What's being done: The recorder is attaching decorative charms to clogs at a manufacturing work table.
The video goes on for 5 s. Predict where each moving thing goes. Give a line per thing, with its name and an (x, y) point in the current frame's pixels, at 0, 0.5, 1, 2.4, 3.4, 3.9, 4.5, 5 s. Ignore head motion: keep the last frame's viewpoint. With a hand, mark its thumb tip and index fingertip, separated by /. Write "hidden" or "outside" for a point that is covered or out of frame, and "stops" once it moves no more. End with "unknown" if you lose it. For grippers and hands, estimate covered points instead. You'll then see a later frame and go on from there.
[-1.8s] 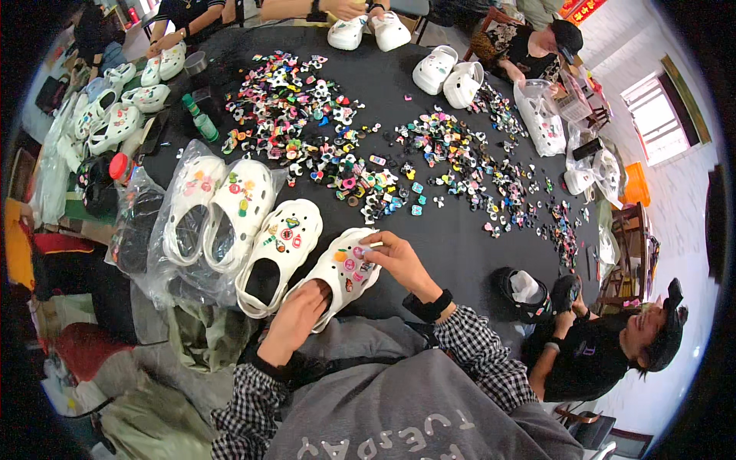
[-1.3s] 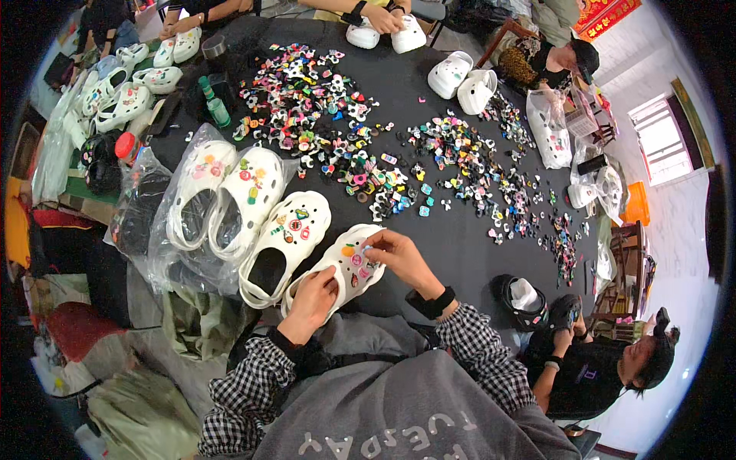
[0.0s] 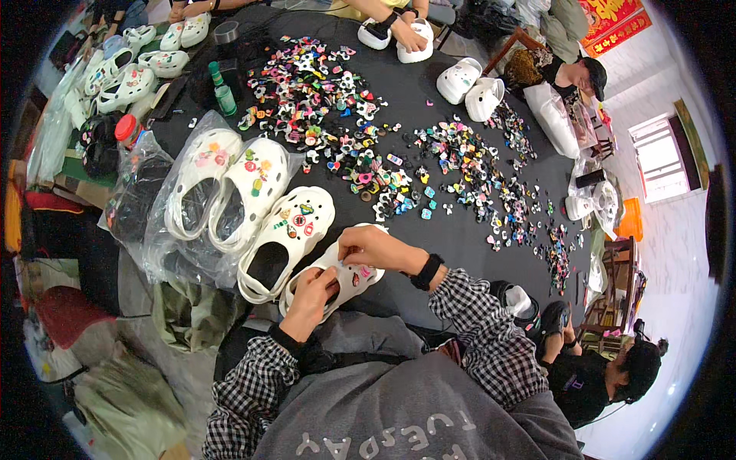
left hand: (332, 267)/(337, 270) (334, 266)/(337, 268) (331, 270)/(335, 276) (341, 261)/(342, 273) (289, 277)/(296, 263) (266, 269)/(270, 252) (286, 249)/(293, 242) (290, 243)/(288, 240)
right hand: (348, 262)/(346, 255) (345, 258)/(333, 227) (345, 267)/(339, 242) (370, 244)/(376, 222) (417, 201)/(417, 198) (403, 202)/(404, 194) (401, 207)/(403, 199) (402, 199)/(408, 194)

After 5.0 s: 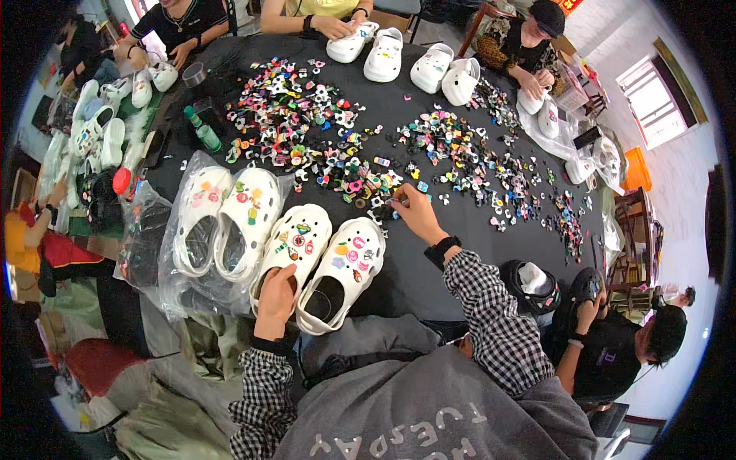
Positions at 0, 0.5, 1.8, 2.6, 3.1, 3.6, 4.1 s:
white clog with pink charms: (343, 273) (343, 273) (343, 273) (117, 109) (138, 128) stops
white clog with red and green charms: (293, 253) (292, 262) (78, 326) (82, 133) (120, 154) stops
small dark charm: (397, 199) (380, 223) hidden hidden hidden hidden hidden
left hand: (292, 266)/(290, 264) (291, 275)/(295, 267) (140, 303)/(153, 294) (89, 310)/(100, 303) (107, 299)/(114, 293) (140, 284)/(143, 274) (163, 292)/(168, 296)
right hand: (393, 204)/(398, 198) (384, 229)/(384, 219) unknown

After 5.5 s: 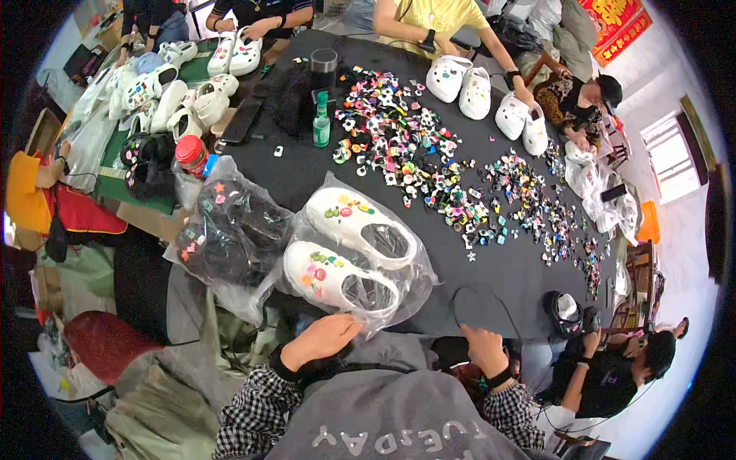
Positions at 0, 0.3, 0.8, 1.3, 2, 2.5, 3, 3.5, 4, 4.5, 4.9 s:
white clog with pastel flower charms: (339, 282) (340, 280) (335, 279) (342, 274) (386, 317) (407, 295) (332, 249) stops
white clog with green and yellow charms: (360, 227) (360, 227) (359, 225) (363, 227) (407, 255) (435, 252) (387, 237) stops
clear plastic bag: (357, 255) (357, 254) (355, 256) (363, 255) (388, 267) (164, 103) (256, 126) (256, 126) (256, 126) (239, 132) (225, 108)
pair of black clogs with charms: (568, 314) (568, 314) (568, 314) (568, 314) (568, 314) (568, 314) (568, 314) (533, 278) (524, 281) (512, 278) (280, 228)
left hand: (360, 328)/(359, 327) (359, 325)/(355, 324) (362, 335)/(365, 327) (280, 265)/(289, 257) (321, 234)/(327, 236) (101, 103)/(103, 82) (247, 188)/(243, 168) (294, 229)/(296, 218) (281, 229)/(287, 220) (202, 173)/(189, 153) (145, 110)/(146, 103)
right hand: (468, 344)/(461, 322) (411, 318)/(417, 313) (389, 289)/(389, 259) (386, 274)/(383, 256) (451, 316)/(447, 302) (459, 303)/(461, 286) (369, 286)/(375, 259) (542, 296)/(550, 287) (543, 296)/(551, 274) (540, 288)/(543, 272) (321, 202)/(301, 178)

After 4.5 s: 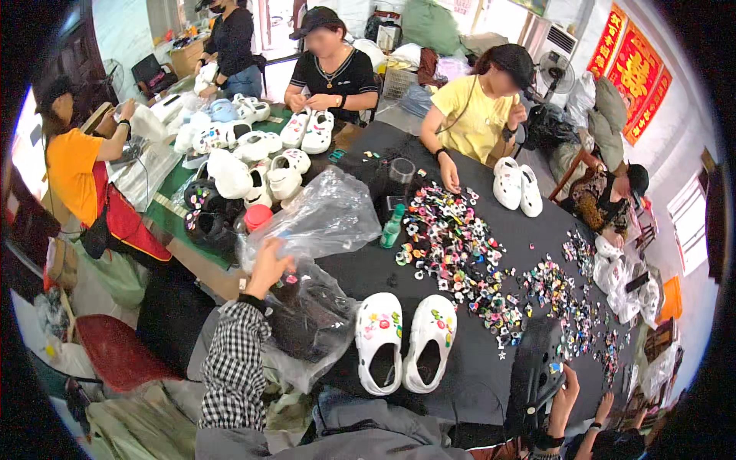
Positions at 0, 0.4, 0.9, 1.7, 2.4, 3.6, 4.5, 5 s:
white clog with pastel flower charms: (379, 342) (379, 342) (379, 342) (379, 342) (379, 342) (389, 328) stops
white clog with green and yellow charms: (430, 342) (430, 342) (430, 342) (430, 342) (430, 342) (421, 348) (419, 355) (418, 353)
clear plastic bag: (316, 219) (316, 199) (256, 132) stops
pair of black clogs with charms: (536, 374) (384, 331) (277, 163) (404, 160) stops
left hand: (288, 255)/(279, 234) (261, 196)/(262, 189) (177, 228)/(170, 197) (224, 333)/(228, 327) (407, 371)/(406, 355) (408, 357)/(409, 343) stops
right hand: (557, 381)/(561, 368) (414, 316)/(400, 296) (280, 139)/(284, 134) (252, 187)/(249, 182) (611, 379)/(606, 364) (442, 374)/(454, 355) (450, 335)/(446, 327) (449, 332)/(451, 322)

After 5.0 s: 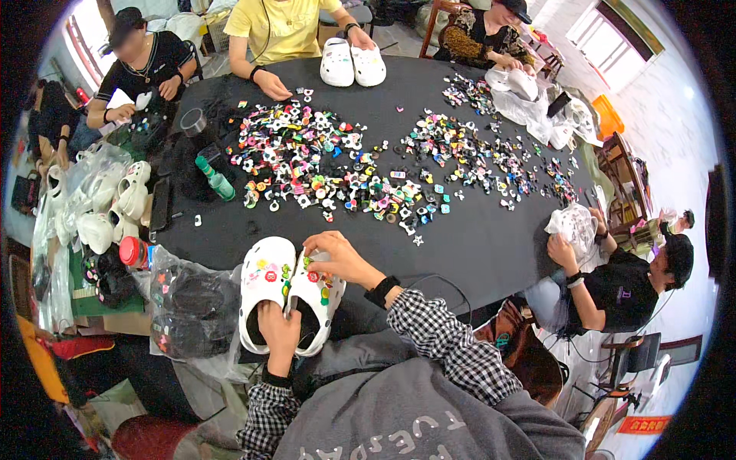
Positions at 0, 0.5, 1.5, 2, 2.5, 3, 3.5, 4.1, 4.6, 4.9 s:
small white charm: hidden hidden hidden hidden (386, 200) (391, 207) (368, 242) (313, 260) (311, 269) (308, 268)
left hand: (291, 312)/(278, 297) (290, 312)/(276, 299) (292, 312)/(279, 305) (288, 314)/(275, 300) (307, 329)/(293, 305) (316, 296)/(316, 281) (319, 294)/(321, 278) (317, 294)/(321, 284) stops
right hand: (311, 269)/(308, 254) (346, 226)/(340, 220) (374, 200)/(378, 195) (372, 205)/(373, 194) (392, 205)/(391, 197) (395, 209)/(392, 202) (374, 241)/(368, 237) (319, 266)/(312, 262) (316, 271)/(312, 265) (313, 270)/(308, 264)

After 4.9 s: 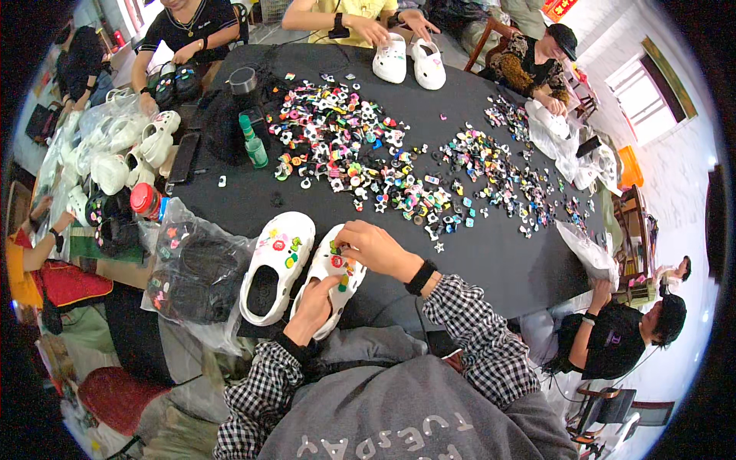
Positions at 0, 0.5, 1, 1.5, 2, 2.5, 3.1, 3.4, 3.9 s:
small white charm: (340, 248) (338, 253) (341, 251) (355, 238) hidden hidden hidden hidden hidden
small green charm: hidden hidden hidden hidden hidden (411, 183) (418, 184) (416, 189) (418, 209)
right hand: (346, 251)/(342, 245) (348, 255)/(340, 253) (347, 252)/(345, 243) (362, 241)/(364, 232) (431, 194)/(434, 184) (414, 190)/(414, 183) (422, 185)/(421, 183) (419, 192)/(417, 182) (429, 206)/(422, 206)

